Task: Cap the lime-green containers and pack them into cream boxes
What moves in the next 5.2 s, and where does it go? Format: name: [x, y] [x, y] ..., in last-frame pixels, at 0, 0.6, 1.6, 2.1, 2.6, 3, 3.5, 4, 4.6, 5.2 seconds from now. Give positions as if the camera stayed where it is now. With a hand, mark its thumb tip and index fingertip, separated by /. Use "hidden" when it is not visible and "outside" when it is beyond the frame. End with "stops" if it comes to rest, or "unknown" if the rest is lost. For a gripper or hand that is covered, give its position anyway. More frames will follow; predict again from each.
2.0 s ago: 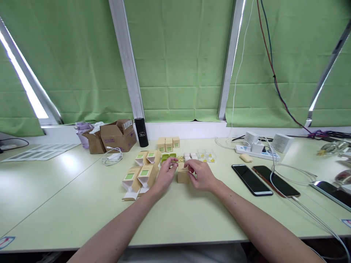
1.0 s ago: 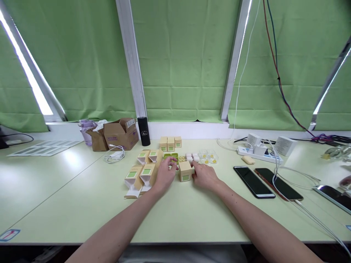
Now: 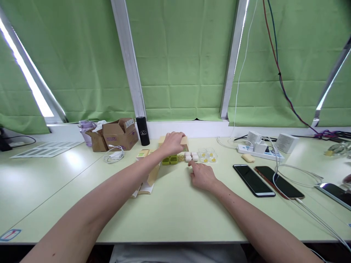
lime-green container: [173, 160] [173, 160] [173, 160] [173, 160] [173, 160] [173, 160] [173, 162] [175, 165] [185, 163] [184, 161]
left hand: [183, 148]/[185, 140] [182, 149]/[183, 143] [190, 149]/[186, 144] [189, 144]/[185, 139] [167, 155]/[170, 156] [170, 164]/[171, 166] [169, 166]/[170, 169] [171, 168]/[171, 173] [178, 168]/[183, 164] [179, 167]/[184, 157]
right hand: [194, 175]/[190, 167] [193, 175]/[190, 165] [192, 176]/[189, 166] [192, 175]/[189, 166] [191, 175]/[189, 169] [191, 175]/[188, 169] [191, 175]/[188, 170] [191, 175]/[188, 169] [187, 169]/[186, 159] [187, 167]/[188, 156]

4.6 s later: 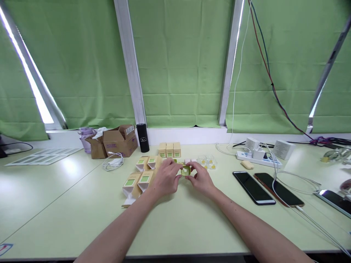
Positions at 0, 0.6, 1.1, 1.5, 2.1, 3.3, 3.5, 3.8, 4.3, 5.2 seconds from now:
lime-green container: [186, 170] [185, 168] [185, 167] [185, 166] [184, 167] [185, 171] [185, 171] [176, 163] [174, 162] [174, 161]
left hand: [179, 175]/[183, 172] [180, 174]/[184, 164] [181, 172]/[183, 164] [181, 169]/[182, 165] [180, 164]/[181, 168] [179, 173]/[189, 166] [180, 173]/[188, 168] [177, 169]/[177, 159] [177, 168]/[173, 158] [177, 166]/[172, 157]
right hand: [188, 176]/[186, 167] [187, 174]/[188, 163] [188, 175]/[189, 162] [188, 173]/[189, 161] [188, 173]/[186, 163] [186, 173]/[185, 166] [185, 173]/[185, 166] [188, 175]/[184, 171] [184, 178]/[180, 173] [188, 178]/[184, 178]

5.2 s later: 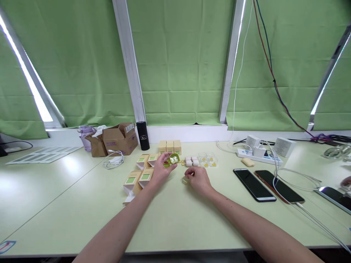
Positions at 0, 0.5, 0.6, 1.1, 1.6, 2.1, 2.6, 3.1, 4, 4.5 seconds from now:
lime-green container: [174, 159] [175, 159] [175, 160] [178, 161] [180, 164] [181, 164] [182, 165] [184, 168] stops
small gold metal part: [185, 178] [187, 174] [187, 173] [190, 169] [191, 167] [189, 165] [188, 166] [187, 167] [186, 169] hidden
left hand: [177, 164]/[172, 155] [177, 165]/[173, 155] [177, 165]/[173, 155] [179, 168]/[177, 158] [180, 170]/[179, 159] [181, 171]/[180, 160] [182, 172]/[182, 162] [184, 174]/[184, 163] [184, 175]/[186, 164] [184, 176]/[186, 166]
right hand: [188, 175]/[185, 176] [191, 187]/[187, 188] [190, 184]/[186, 186] [190, 165]/[192, 164] [193, 161]/[195, 165] [190, 164]/[191, 164] [189, 165]/[189, 166] [190, 168]/[187, 168] [191, 168]/[185, 169] [191, 168]/[188, 171]

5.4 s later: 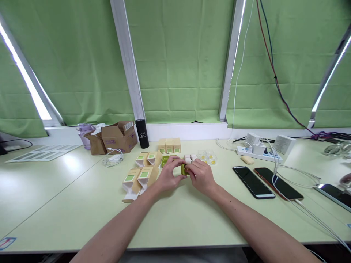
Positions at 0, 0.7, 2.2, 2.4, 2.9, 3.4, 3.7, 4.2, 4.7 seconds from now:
left hand: [185, 176]/[187, 165] [183, 173]/[185, 163] [184, 163]/[183, 166] [184, 163]/[183, 166] [184, 163]/[182, 166] [183, 163]/[182, 166] [183, 163]/[182, 166] [183, 163]/[181, 165] [182, 161]/[179, 163]
right hand: [190, 168]/[187, 172] [190, 169]/[184, 167] [190, 169]/[187, 159] stops

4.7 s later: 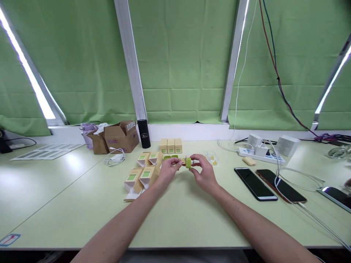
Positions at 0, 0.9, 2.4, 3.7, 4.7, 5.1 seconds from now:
left hand: [184, 161]/[181, 163] [185, 169]/[186, 159] [184, 168]/[186, 159] [179, 166]/[184, 156] [180, 170]/[189, 163] [180, 169]/[188, 163]
right hand: [193, 168]/[190, 158] [191, 168]/[186, 164] [191, 168]/[185, 166] [191, 163]/[191, 160] [189, 160]/[190, 167] [192, 159]/[190, 167]

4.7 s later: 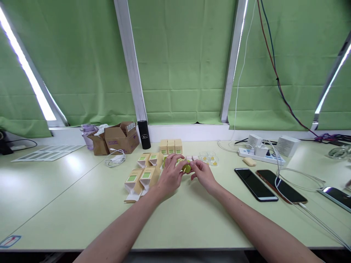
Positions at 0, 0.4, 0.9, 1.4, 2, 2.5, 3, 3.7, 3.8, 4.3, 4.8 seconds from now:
lime-green container: [187, 169] [187, 168] [177, 158] [176, 159] [177, 159] [177, 159] [179, 160] [182, 162] [182, 162] [183, 165] [184, 165]
small white insert cap: hidden hidden [196, 161] [195, 161] [195, 159] [193, 156] [193, 161] [190, 161] [189, 161] [189, 164] [189, 164]
left hand: [180, 171]/[189, 164] [180, 170]/[188, 163] [179, 164]/[176, 156] [179, 164]/[175, 155] [179, 164]/[175, 155] [179, 164]/[175, 155] [181, 166]/[178, 156] [181, 169]/[180, 159] [181, 169]/[181, 159] [183, 170]/[183, 160] [183, 170]/[184, 160]
right hand: [189, 161]/[190, 168] [192, 160]/[190, 168] [194, 169]/[193, 173] [198, 165]/[195, 161] [198, 162]/[196, 158] [194, 156]/[193, 159] [191, 162]/[193, 159] [189, 163]/[189, 159] [188, 163]/[189, 160] [187, 165]/[186, 163] [187, 165]/[187, 165]

